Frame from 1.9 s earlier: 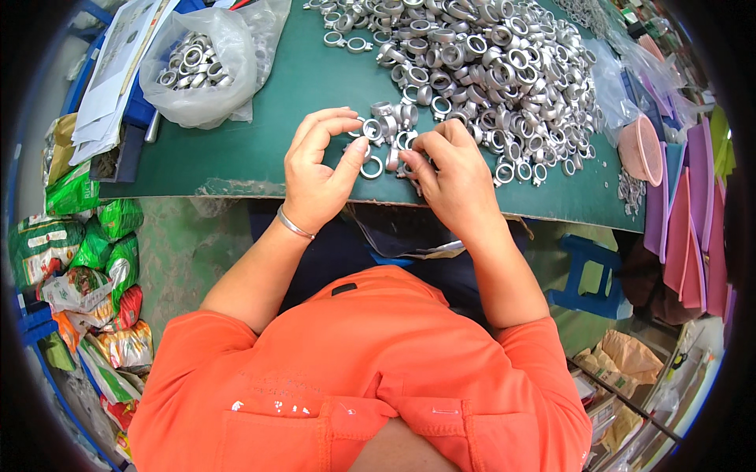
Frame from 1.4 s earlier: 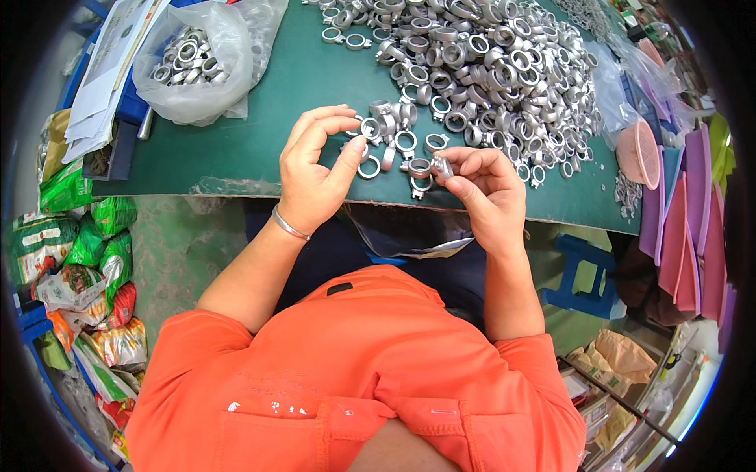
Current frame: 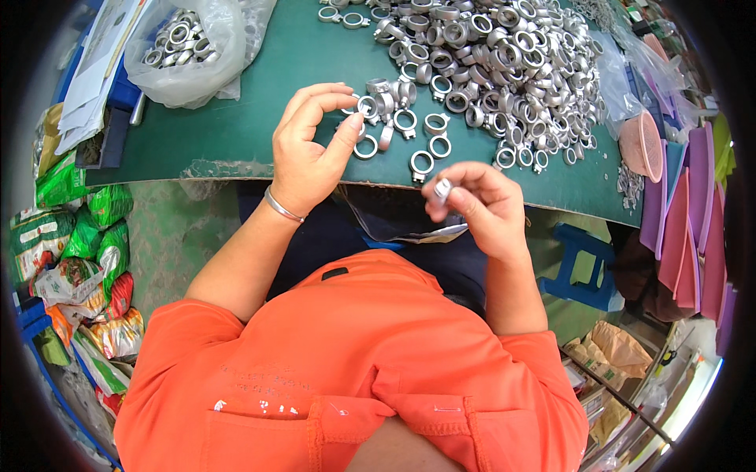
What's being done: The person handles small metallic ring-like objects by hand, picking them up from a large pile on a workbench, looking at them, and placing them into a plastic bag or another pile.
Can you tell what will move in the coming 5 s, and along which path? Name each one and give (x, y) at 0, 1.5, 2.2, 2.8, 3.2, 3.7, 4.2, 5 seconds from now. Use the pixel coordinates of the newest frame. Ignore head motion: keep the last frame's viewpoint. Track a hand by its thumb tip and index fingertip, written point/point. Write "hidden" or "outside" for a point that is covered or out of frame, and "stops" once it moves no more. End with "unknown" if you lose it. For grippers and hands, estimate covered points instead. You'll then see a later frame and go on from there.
silver metal ring: (439, 146) (444, 148) (448, 189) hidden hidden hidden hidden hidden
silver metal ring: (436, 123) (436, 123) (436, 123) (438, 136) (456, 174) (377, 152) stops
silver metal ring: (405, 120) (405, 120) (405, 120) (405, 120) (405, 120) (405, 120) (405, 120) (435, 169)
right hand: (447, 199)/(440, 184) (448, 165)/(454, 155) (450, 203)/(463, 195) (429, 146)/(437, 125) (467, 177)/(448, 156) (396, 143)/(405, 130) (444, 200)/(426, 198) (448, 181)/(429, 148)

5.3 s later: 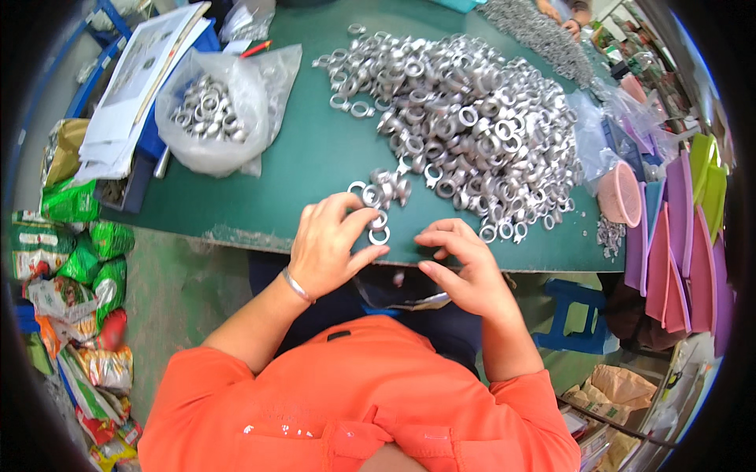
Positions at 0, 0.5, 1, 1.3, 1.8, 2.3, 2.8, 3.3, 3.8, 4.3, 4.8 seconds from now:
bunch of silver metal rings: (379, 194) (392, 217) (362, 231) (358, 241) (386, 202) (366, 209) (355, 200) (325, 210) stops
silver metal ring: hidden hidden hidden hidden hidden hidden hidden (444, 221) (409, 224) stops
silver metal ring: hidden hidden hidden hidden hidden hidden hidden hidden (466, 238) (461, 255) (443, 288)
left hand: (381, 250)/(375, 214) (389, 240)/(394, 180) (371, 246)/(368, 209) (357, 241)/(351, 231) (376, 173)/(380, 175) (350, 170)/(375, 172) (338, 164)/(355, 172) (307, 177)/(338, 167) stops
right hand: (425, 268)/(422, 241) (377, 247)/(394, 189) (362, 266)/(387, 246) (373, 256)/(398, 251) (376, 177)/(387, 186) (430, 212)/(446, 190) (432, 244)/(426, 231) (456, 239)/(460, 223) (453, 246)/(468, 241) (483, 246)/(461, 235) (450, 271)/(441, 281)

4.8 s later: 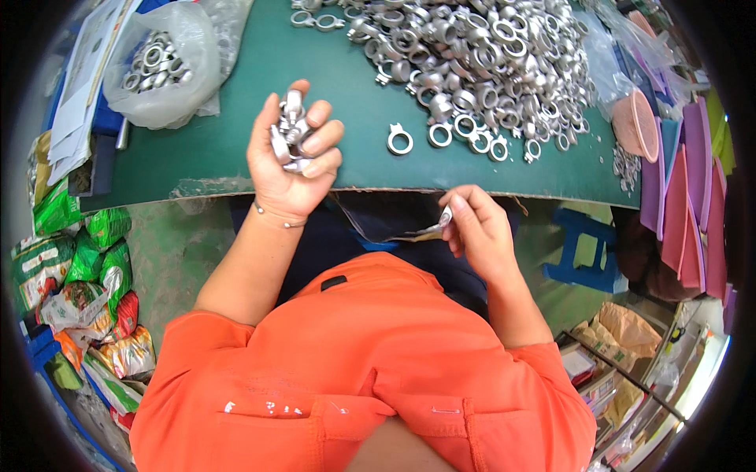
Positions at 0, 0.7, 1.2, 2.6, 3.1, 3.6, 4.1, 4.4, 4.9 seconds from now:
silver metal ring: (399, 142) (409, 160) (411, 207) hidden hidden hidden hidden hidden hidden
silver metal ring: (439, 135) (439, 135) (439, 135) (435, 195) (441, 187) (437, 180) hidden hidden hidden
silver metal ring: (481, 142) (481, 142) (481, 142) (481, 142) (481, 142) (481, 142) (482, 139) (464, 167) (458, 194)
right hand: (452, 197)/(442, 208) (409, 176)/(410, 145) (427, 212)/(414, 204) (446, 204)/(445, 186) (455, 192)/(452, 175) (441, 195)/(446, 169) (471, 154)/(481, 142) (457, 184)/(471, 180) (457, 212)/(476, 198)

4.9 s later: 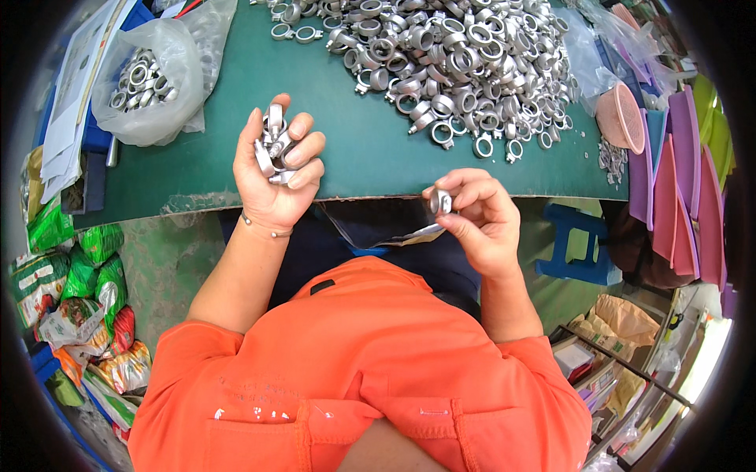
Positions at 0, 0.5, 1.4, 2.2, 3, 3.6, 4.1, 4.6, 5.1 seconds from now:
silver metal ring: (483, 146) (483, 146) (483, 146) (436, 205) hidden hidden hidden hidden hidden
silver metal ring: hidden hidden hidden (423, 124) (376, 159) hidden hidden hidden hidden
silver metal ring: hidden hidden hidden hidden (374, 108) (382, 167) (389, 227) hidden hidden
silver metal ring: hidden hidden hidden hidden hidden (358, 111) (358, 111) (366, 128) (396, 169)
right hand: (441, 219)/(458, 205) (428, 148)/(441, 124) (465, 164)/(472, 156) (443, 220)/(459, 210) (381, 181)/(375, 166) (381, 179)/(385, 152) (396, 219)/(393, 221) (354, 139)/(372, 124) (410, 142)/(392, 150)

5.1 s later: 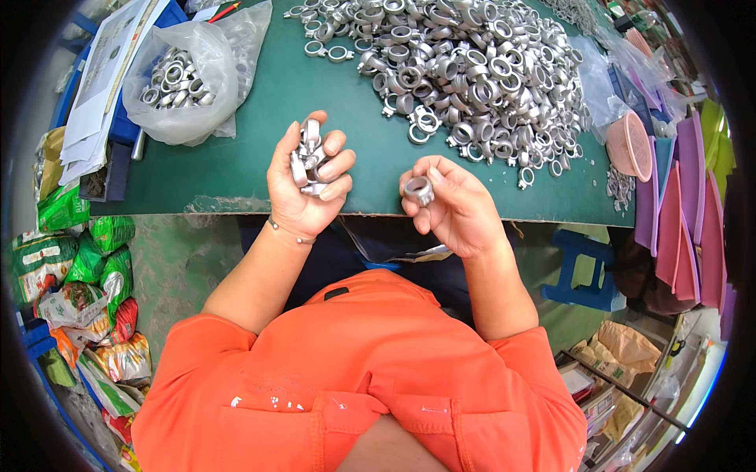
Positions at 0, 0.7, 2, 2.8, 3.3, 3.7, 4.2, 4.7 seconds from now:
silver metal ring: (418, 133) (411, 165) hidden hidden hidden hidden hidden hidden
silver metal ring: hidden hidden hidden hidden (435, 170) (442, 181) (451, 189) (454, 191)
right hand: (431, 165)/(414, 171) (407, 180)/(421, 166) (435, 217)/(448, 210) (404, 132)/(391, 99) (474, 180)/(470, 166) (436, 192)/(458, 173) (437, 203)/(482, 169) (439, 207)/(495, 171)

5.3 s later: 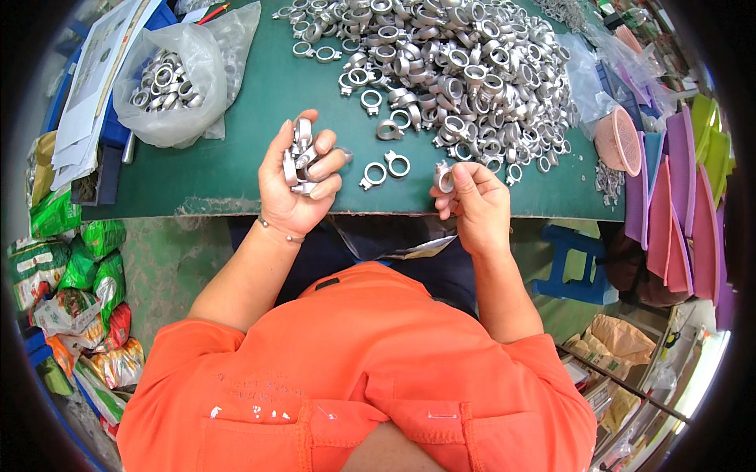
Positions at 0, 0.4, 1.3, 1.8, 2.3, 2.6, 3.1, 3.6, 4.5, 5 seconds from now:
bunch of silver metal rings: (300, 157) (301, 156) (302, 158) (303, 155) (302, 158) (300, 158) (298, 157) (284, 155) stops
silver metal ring: (444, 177) (421, 231) hidden hidden hidden hidden hidden hidden hidden hidden
silver metal ring: (398, 165) (398, 165) (401, 228) hidden hidden hidden hidden hidden hidden hidden
silver metal ring: (373, 175) (373, 175) (373, 175) (373, 175) (373, 175) (362, 168) (391, 232) hidden hidden hidden
silver metal ring: hidden hidden hidden hidden hidden hidden hidden hidden (453, 128) (483, 152)
left hand: (284, 125)/(315, 108) (284, 123)/(313, 107) (285, 125)/(311, 110) (285, 123)/(311, 111) (286, 124)/(312, 110) (283, 124)/(311, 111) (282, 124)/(310, 109) (262, 123)/(292, 108) stops
right hand: (457, 166)/(443, 171) (421, 218)/(430, 213) (419, 237)/(414, 229) (397, 134)/(393, 125) (428, 198)/(419, 199) (376, 177)/(372, 150) (403, 223)/(392, 214) (356, 185)/(351, 156) (443, 135)/(457, 129) (474, 159)/(477, 134)

